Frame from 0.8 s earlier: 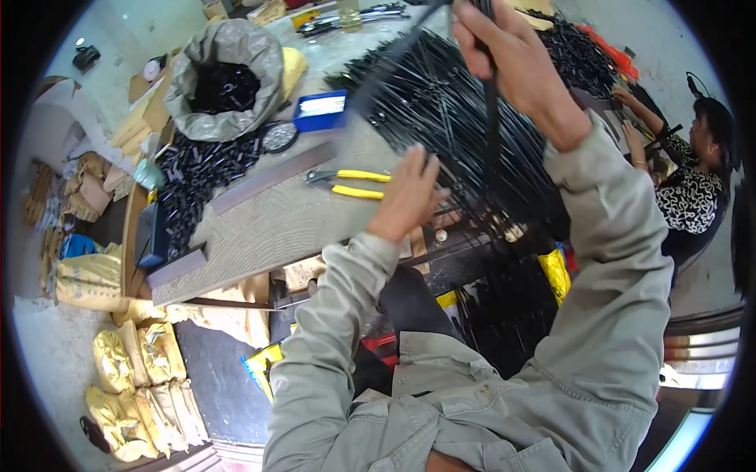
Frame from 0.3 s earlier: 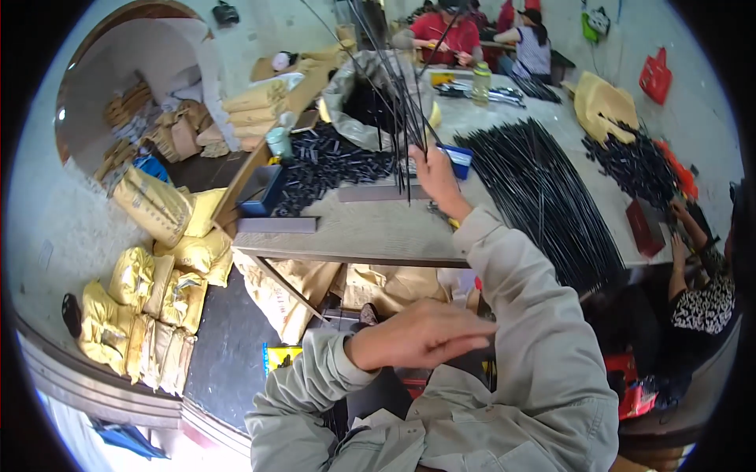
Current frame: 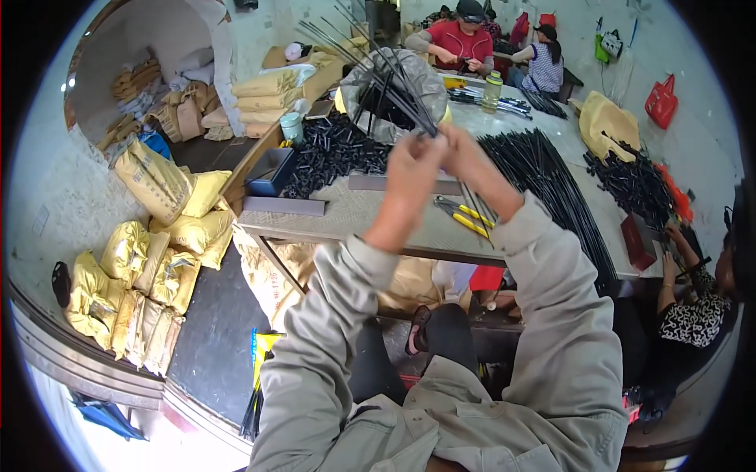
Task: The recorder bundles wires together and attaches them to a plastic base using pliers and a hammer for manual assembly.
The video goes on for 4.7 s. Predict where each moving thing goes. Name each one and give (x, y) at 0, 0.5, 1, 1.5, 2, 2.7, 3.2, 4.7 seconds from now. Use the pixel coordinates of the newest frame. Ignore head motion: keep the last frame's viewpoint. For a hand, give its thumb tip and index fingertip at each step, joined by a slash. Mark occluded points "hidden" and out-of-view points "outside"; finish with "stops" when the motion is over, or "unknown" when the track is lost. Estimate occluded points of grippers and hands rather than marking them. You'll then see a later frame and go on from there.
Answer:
bundle of black umbrella ribs: (423, 122) (433, 187) (435, 198) (431, 202) (425, 213) (394, 250) (405, 224) (404, 227)
left hand: (446, 144)/(441, 138) (432, 154)/(449, 152) (441, 173)/(453, 168) (415, 185)/(422, 179) (407, 235)/(413, 230) (392, 270)/(407, 221) (402, 259)/(417, 217) (395, 232)/(412, 213)
right hand: (423, 145)/(433, 142) (437, 232)/(430, 228) (444, 216)/(432, 222) (432, 229)/(419, 231) (445, 240)/(428, 245) (394, 293)/(385, 291) (453, 165)/(453, 164) (431, 174)/(427, 172)

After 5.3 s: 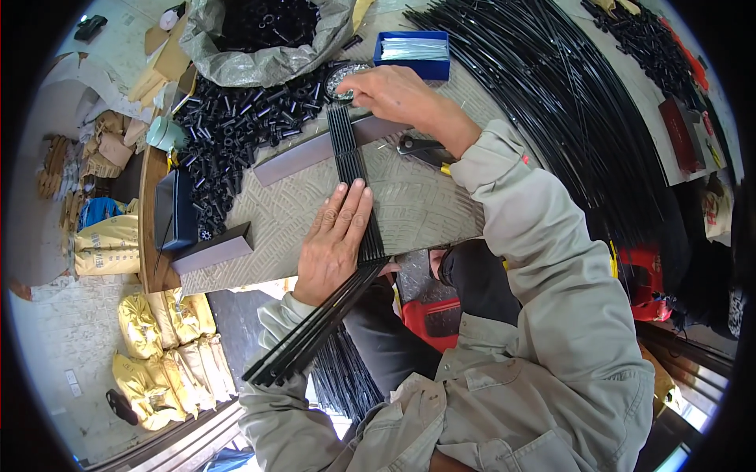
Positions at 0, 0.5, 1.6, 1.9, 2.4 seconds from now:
bundle of black umbrella ribs: (364, 224) (368, 232) (370, 235) (375, 249) hidden
left hand: (376, 241)/(368, 191) (392, 256)/(374, 193) (378, 245)/(373, 195) (399, 277)/(377, 213) unknown
right hand: (357, 99)/(351, 97) (384, 94)/(382, 92) (415, 36)/(410, 33) (423, 31)/(417, 27) (374, 107)/(368, 106)

